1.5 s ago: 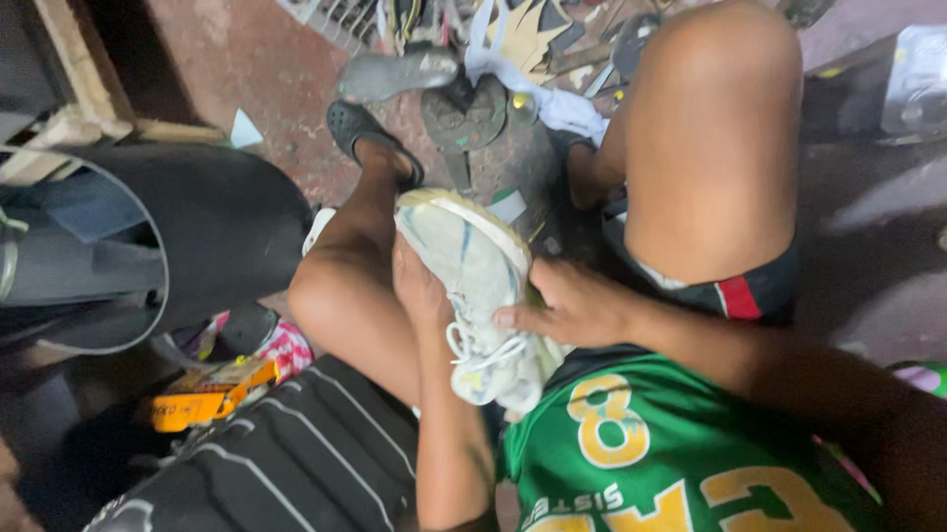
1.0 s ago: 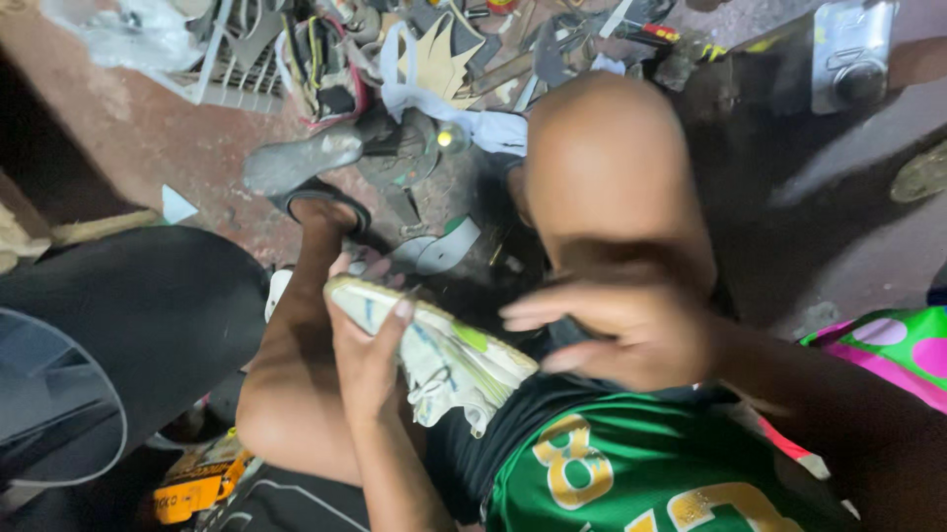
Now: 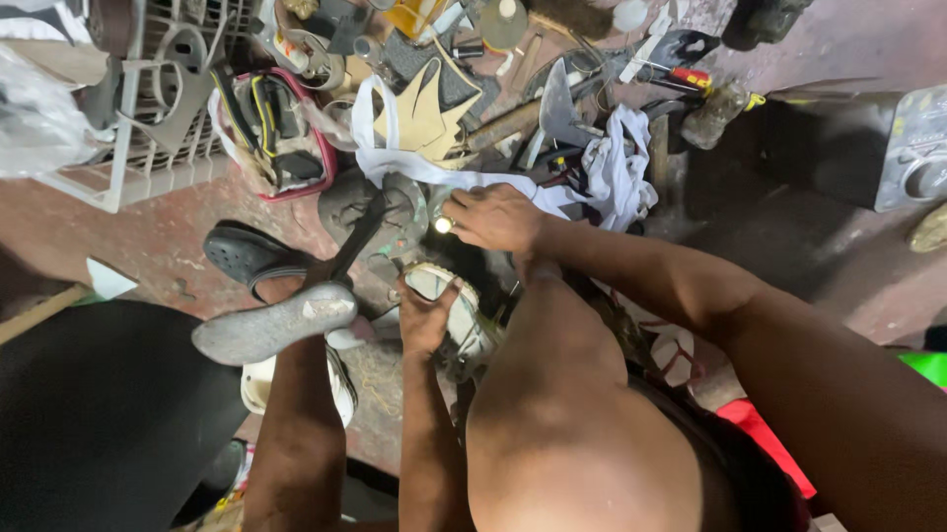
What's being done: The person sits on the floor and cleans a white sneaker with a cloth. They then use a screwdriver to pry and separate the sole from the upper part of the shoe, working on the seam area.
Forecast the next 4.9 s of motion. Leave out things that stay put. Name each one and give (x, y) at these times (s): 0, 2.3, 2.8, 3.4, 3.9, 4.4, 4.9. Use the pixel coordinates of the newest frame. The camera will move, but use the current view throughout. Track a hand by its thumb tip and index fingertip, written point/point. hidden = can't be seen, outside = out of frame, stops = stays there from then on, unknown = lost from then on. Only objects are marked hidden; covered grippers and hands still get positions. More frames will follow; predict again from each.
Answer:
white sneaker: (448, 307) (464, 275) (474, 261) (482, 272) (481, 262) (486, 272) (479, 264)
small clear bottle: (447, 222) (727, 101) (754, 145) stops
left hand: (458, 283)/(423, 267) (505, 272)/(434, 251) (510, 267)/(437, 264) (499, 275)/(434, 248) (514, 270)/(445, 245) (500, 253)/(449, 225) (496, 248)/(443, 220)
right hand: (457, 237)/(453, 212) (754, 56)/(753, 55) (546, 222)/(543, 218) (531, 218)/(528, 209) (554, 270)/(550, 254) (528, 294)/(522, 269) (523, 272)/(515, 252)

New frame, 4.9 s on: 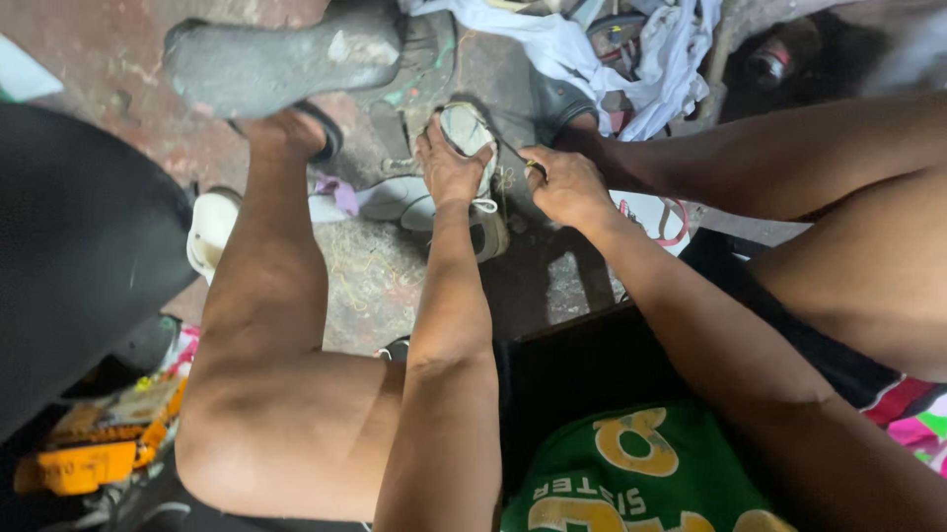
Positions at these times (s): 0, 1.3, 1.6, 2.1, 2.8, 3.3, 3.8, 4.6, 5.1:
white sneaker: (471, 170) (471, 172) (471, 156) (468, 165) (468, 149) (463, 162) (462, 163) (454, 174) (465, 255)
yellow and black screwdriver: (527, 161) (523, 142) (522, 146) (525, 141) (510, 157) (513, 160) (508, 166) (515, 191) hidden
left hand: (492, 152)/(433, 114) (489, 154)/(432, 119) (488, 146)/(432, 106) (481, 147)/(430, 109) (477, 153)/(415, 103) (479, 157)/(412, 117) (477, 159)/(408, 115) (476, 171)/(400, 135) (481, 249)/(372, 200)
right hand: (530, 170)/(521, 148) (527, 143)/(519, 135) (524, 148)/(514, 143) (528, 145)/(519, 144) (513, 163)/(504, 135) (511, 159)/(503, 152) (510, 172)/(503, 157) (506, 175)/(496, 177) (501, 204)/(509, 155)

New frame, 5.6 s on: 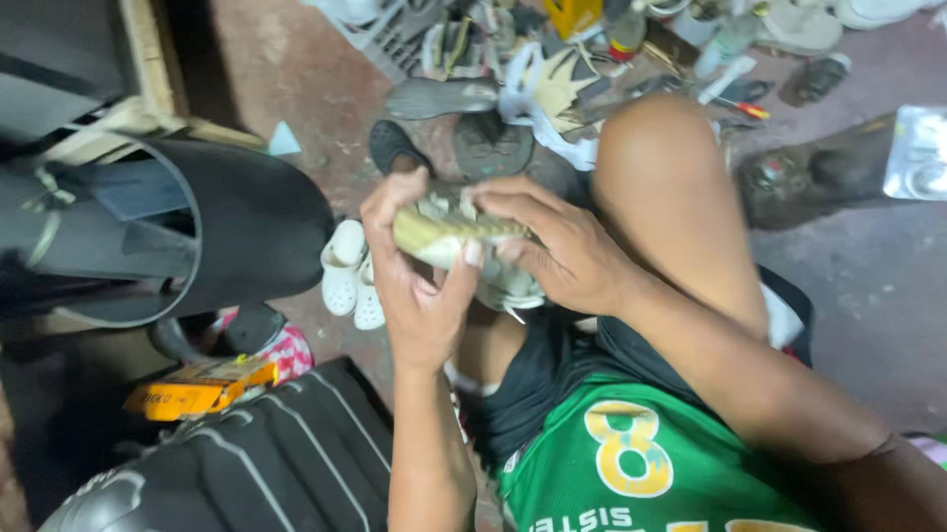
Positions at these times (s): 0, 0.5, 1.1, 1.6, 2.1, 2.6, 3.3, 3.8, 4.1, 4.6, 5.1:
white sneaker: (476, 251) (444, 297) (448, 305) (454, 301) (451, 316) (475, 304) (503, 274) (501, 260) (532, 281) (632, 220) (603, 204)
tan rubber sneaker sole: (462, 222) (439, 260) (436, 262) (419, 267) (422, 261) (456, 212) (495, 167) (510, 127) (483, 182) (512, 248) (524, 201)
left hand: (485, 237)/(415, 179) (442, 316)/(414, 305) (425, 339)/(416, 299) (436, 303)/(415, 291) (390, 274)/(415, 277) (407, 208)/(434, 210) (451, 171)/(470, 208) (453, 104)/(481, 139) (441, 158)/(460, 175) (468, 227)/(473, 245) (537, 229)/(572, 234)
right hand: (497, 248)/(482, 199) (452, 305)/(440, 283) (457, 309)/(436, 280) (448, 265)/(467, 254) (461, 292)/(468, 264) (488, 201)/(478, 233) (496, 288)/(511, 172) (509, 276)/(497, 225) (565, 245)/(569, 217) (729, 158)/(700, 132) (669, 92)/(635, 102)

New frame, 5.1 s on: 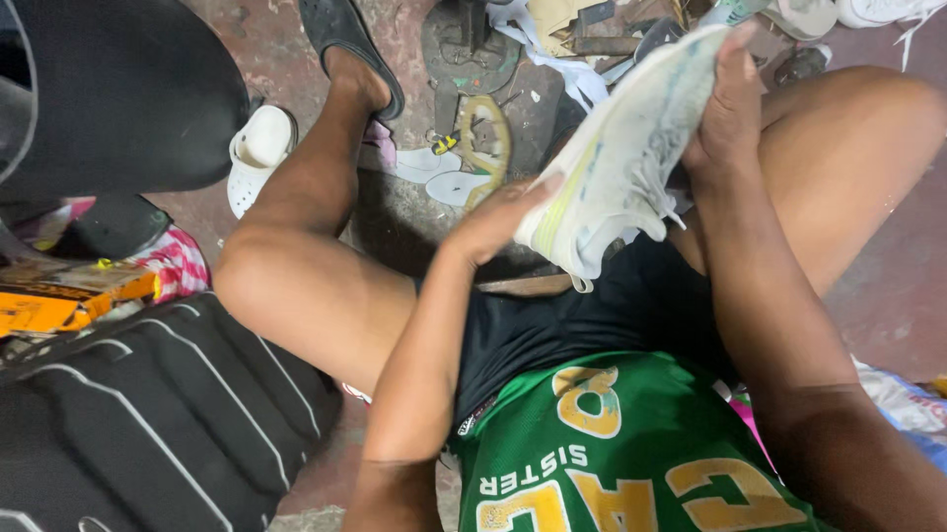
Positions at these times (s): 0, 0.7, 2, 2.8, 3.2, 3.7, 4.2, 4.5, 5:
white sneaker: (621, 155) (579, 106) (574, 138) (451, 193) (464, 191) (456, 184) (444, 195) (449, 195) (459, 200)
left hand: (540, 171)/(567, 183) (517, 142)/(544, 151) (517, 167)/(503, 141) (455, 181)/(407, 147) (468, 174)/(440, 147) (452, 158)/(432, 167) (435, 171)/(426, 182) (444, 169)/(434, 184) (449, 175)/(437, 188)
right hand: (749, 32)/(696, 36) (557, 183)/(561, 181) (541, 168)/(538, 180) (518, 196)/(517, 206) (594, 128)/(587, 131) (619, 134)/(611, 127) (485, 166)/(484, 163) (486, 166)/(484, 167) (496, 141)/(496, 132)

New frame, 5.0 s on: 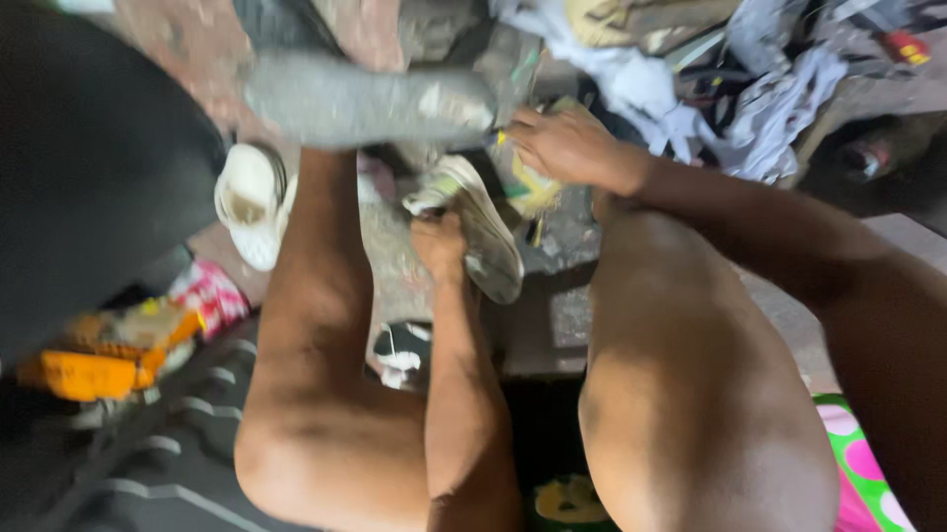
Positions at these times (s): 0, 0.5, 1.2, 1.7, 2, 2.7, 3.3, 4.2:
white sneaker: (473, 225) (468, 211) (474, 209) (491, 213) (521, 191) (531, 193) (529, 186) (536, 174)
yellow and black screwdriver: (502, 137) (502, 137) (509, 139) (515, 139) (607, 143) (590, 160) (572, 158) (560, 137)
left hand: (458, 194)/(443, 205) (457, 187)/(442, 202) (469, 190)/(462, 211) (488, 188)/(477, 200) (525, 155)/(518, 178) (515, 138)/(519, 149) (512, 134)/(512, 143) (508, 126)/(520, 155)
right hand: (519, 151)/(520, 133) (525, 161)/(509, 141) (510, 167)/(496, 131) (518, 154)/(506, 134) (595, 171)/(573, 139) (606, 182)/(576, 143) (601, 191)/(576, 154) (597, 184)/(575, 147)

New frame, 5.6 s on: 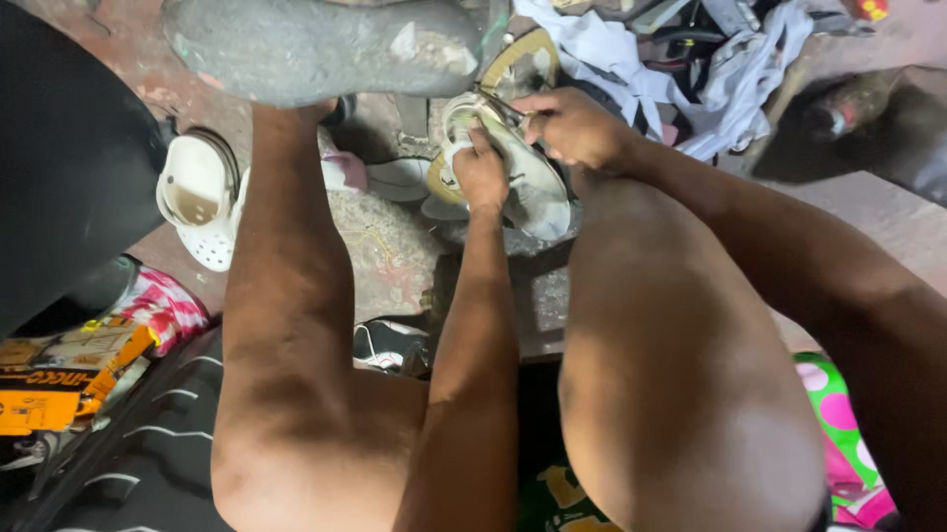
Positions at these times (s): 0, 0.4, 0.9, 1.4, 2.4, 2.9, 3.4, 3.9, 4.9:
white sneaker: (506, 163) (506, 176) (504, 176) (508, 179) (513, 171) (504, 170) (510, 170) (506, 184) (507, 177)
yellow and black screwdriver: (525, 115) (540, 140) (537, 137) (530, 127) (523, 124) (560, 114) (564, 127) (550, 141) (551, 132)
left hand: (471, 122)/(490, 161) (480, 130)/(495, 165) (480, 130)/(495, 166) (480, 124)/(493, 154) (478, 121)/(489, 155) (494, 112)/(498, 148) (500, 112)/(504, 129) (496, 117)/(502, 139) (493, 120)/(499, 134)
right hand: (540, 138)/(517, 113) (570, 162)/(534, 132) (569, 172)/(536, 136) (560, 156)/(532, 127) (566, 147)/(526, 120) (583, 134)/(557, 109) (591, 161)/(562, 129) (576, 167)/(550, 132) (580, 164)/(544, 129)

